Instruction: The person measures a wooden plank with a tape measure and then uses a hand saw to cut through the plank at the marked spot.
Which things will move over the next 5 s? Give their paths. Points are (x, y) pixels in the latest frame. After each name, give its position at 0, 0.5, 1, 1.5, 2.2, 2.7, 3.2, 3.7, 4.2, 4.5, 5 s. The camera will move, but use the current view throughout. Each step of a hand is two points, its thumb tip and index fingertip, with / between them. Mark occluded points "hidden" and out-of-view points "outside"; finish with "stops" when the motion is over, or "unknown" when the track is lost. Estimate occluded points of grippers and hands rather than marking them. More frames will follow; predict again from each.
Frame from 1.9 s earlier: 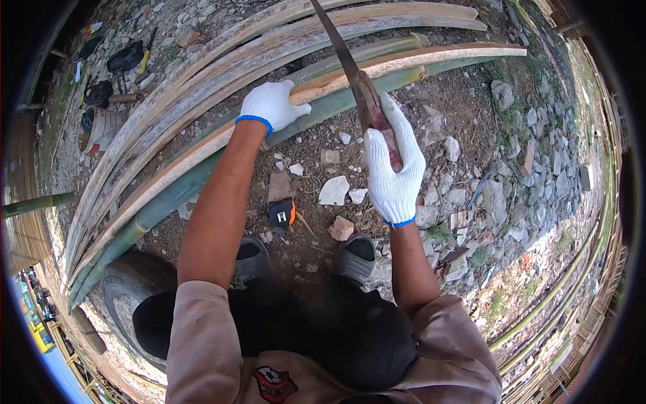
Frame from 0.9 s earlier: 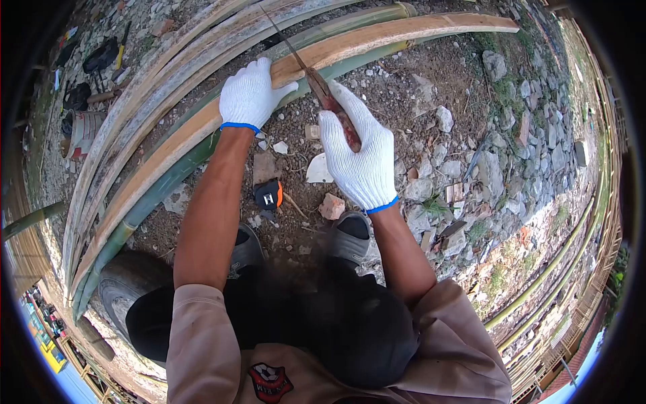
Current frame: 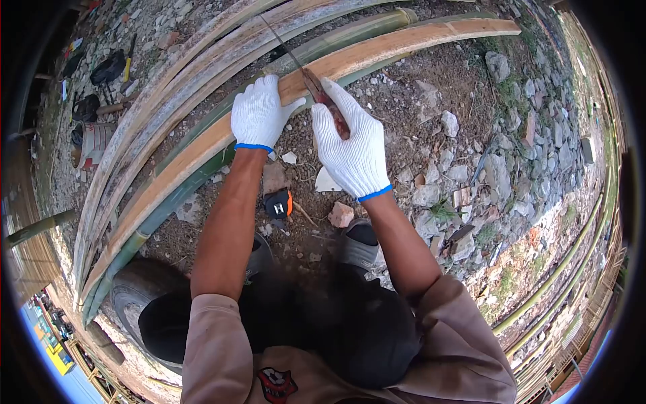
hand saw with wooden handle: (308, 77) (308, 77) (324, 104) (348, 146) (312, 76) (321, 87) (328, 102) (348, 138) (351, 142) (330, 94) (337, 118)
right hand: (318, 112)/(326, 81) (320, 111)/(330, 86) (340, 149)/(350, 118) (361, 195)/(370, 161) (318, 117)/(329, 89) (329, 129)/(340, 102) (335, 150)/(348, 116) (353, 189)/(368, 153) (357, 195)/(371, 154) (334, 145)/(344, 114) (343, 174)/(356, 135)

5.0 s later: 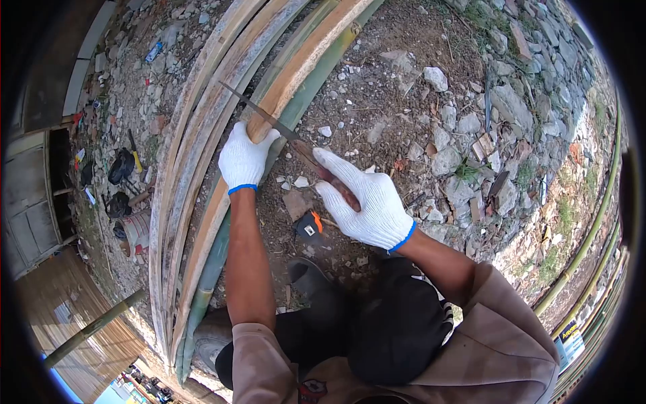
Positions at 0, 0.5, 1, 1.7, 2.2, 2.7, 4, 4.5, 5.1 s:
hand saw with wooden handle: (297, 143) (320, 162) (319, 162) (173, 69) (281, 119) (304, 143) (294, 139) (324, 159) (262, 116)
long orange-brown wooden plank: (257, 126) (259, 126) (259, 127) (244, 123) (254, 128) stops
left hand: (275, 133)/(245, 129) (276, 133)/(245, 128) (277, 134)/(245, 130) (262, 130)/(251, 127) (274, 128)/(255, 127) (267, 120)/(253, 135) stops
right hand: (326, 190)/(322, 150) (351, 209)/(346, 170) (344, 207)/(343, 165) (225, 150)/(220, 50) (314, 164)/(314, 123) (336, 183)/(332, 144) (323, 186)/(322, 146) (351, 208)/(350, 167) (289, 154)/(285, 122)

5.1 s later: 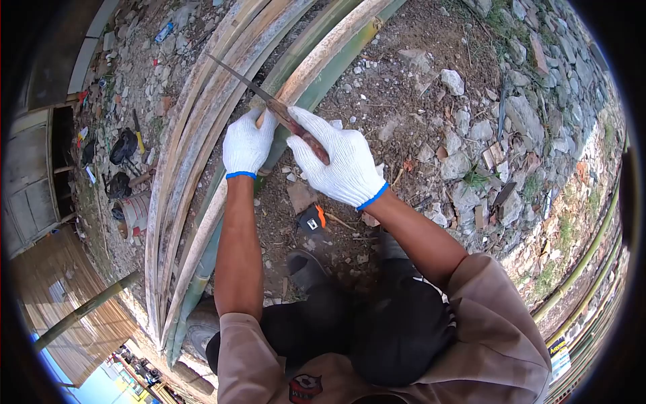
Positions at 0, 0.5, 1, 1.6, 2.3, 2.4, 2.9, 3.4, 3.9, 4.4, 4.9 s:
hand saw with wooden handle: (275, 105) (288, 117) (279, 108) (275, 109) (346, 161) (327, 146) (283, 114) (303, 129) (284, 118) (271, 106) (267, 103)
left hand: (273, 108)/(261, 116) (272, 104)/(262, 111) (284, 122)/(259, 117) (285, 123)/(261, 118) (290, 126)/(265, 126) (283, 118)/(259, 122) (288, 123)/(263, 124) stops
right hand: (300, 147)/(299, 113) (313, 166)/(316, 126) (301, 149)/(304, 114) (298, 151)/(298, 116) (374, 215)/(377, 172) (352, 194)/(354, 154) (308, 159)/(309, 126) (329, 171)/(330, 135) (311, 158)/(311, 123) (296, 141)/(297, 108) (288, 132)/(290, 101)

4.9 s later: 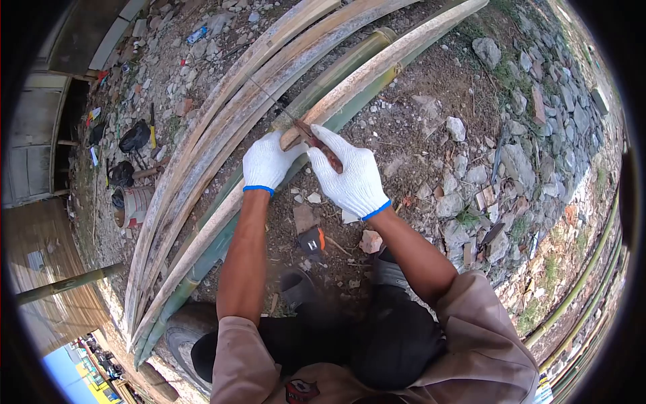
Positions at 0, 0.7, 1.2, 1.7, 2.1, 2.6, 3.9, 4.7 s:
hand saw with wooden handle: (300, 125) (307, 127) (309, 131) (334, 158) (359, 185) (345, 178) (323, 149) (322, 141)
left hand: (306, 147)/(280, 143) (287, 132)/(277, 136) (311, 151)/(282, 137) (312, 151)/(280, 134) (309, 150)/(281, 137) (305, 149)/(275, 130) (314, 156)/(284, 142) (305, 145)/(273, 127)
right hand: (314, 154)/(319, 127) (326, 159)/(329, 136) (329, 167)/(331, 137) (353, 193)/(356, 164) (383, 232)/(385, 200) (364, 225)/(369, 191) (342, 182)/(346, 153) (344, 176)/(347, 148)

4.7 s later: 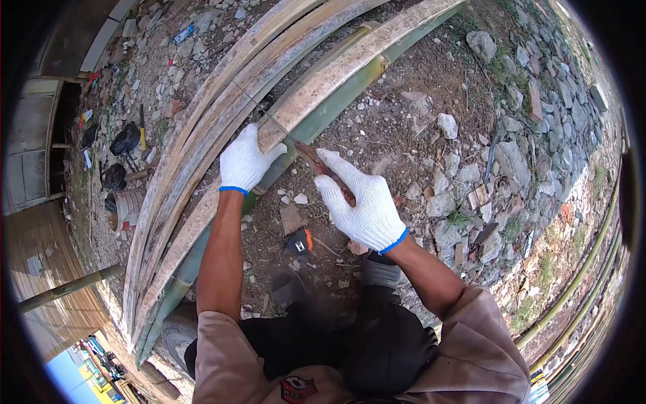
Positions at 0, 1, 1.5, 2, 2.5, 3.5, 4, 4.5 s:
hand saw with wooden handle: (300, 146) (318, 170) (334, 179) (301, 162) (321, 173) (282, 139) (277, 133) (277, 133)
left hand: (287, 148)/(256, 129) (277, 146)/(249, 124) (288, 157)/(261, 136) (280, 157)/(253, 137) (270, 137)/(255, 146) (267, 126)/(259, 147) stops
right hand: (323, 183)/(326, 153) (343, 212)/(347, 178) (358, 220)/(360, 192) (324, 209)/(332, 162) (340, 219)/(343, 180) (304, 174)/(306, 153) (296, 163)/(299, 143) (296, 164)/(301, 145)

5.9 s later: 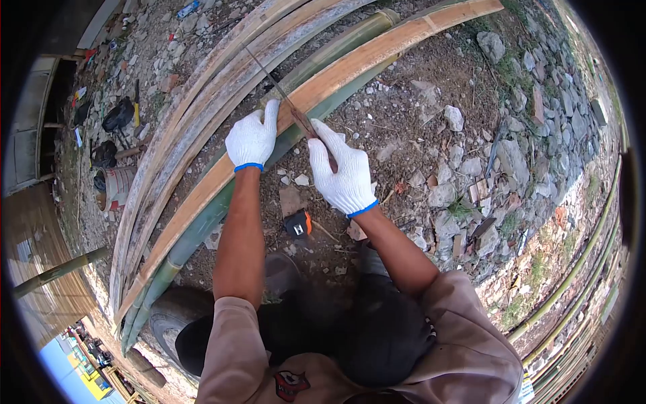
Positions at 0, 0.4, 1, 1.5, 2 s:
hand saw with wooden handle: (296, 112) (367, 201) (366, 205) (342, 169) (292, 106)
left hand: (276, 104)/(265, 126) (272, 100)/(263, 119) stops
right hand: (312, 146)/(317, 126) (389, 242)/(391, 215) (386, 243)/(389, 215) (365, 204)/(366, 176) (308, 141)/(316, 117)

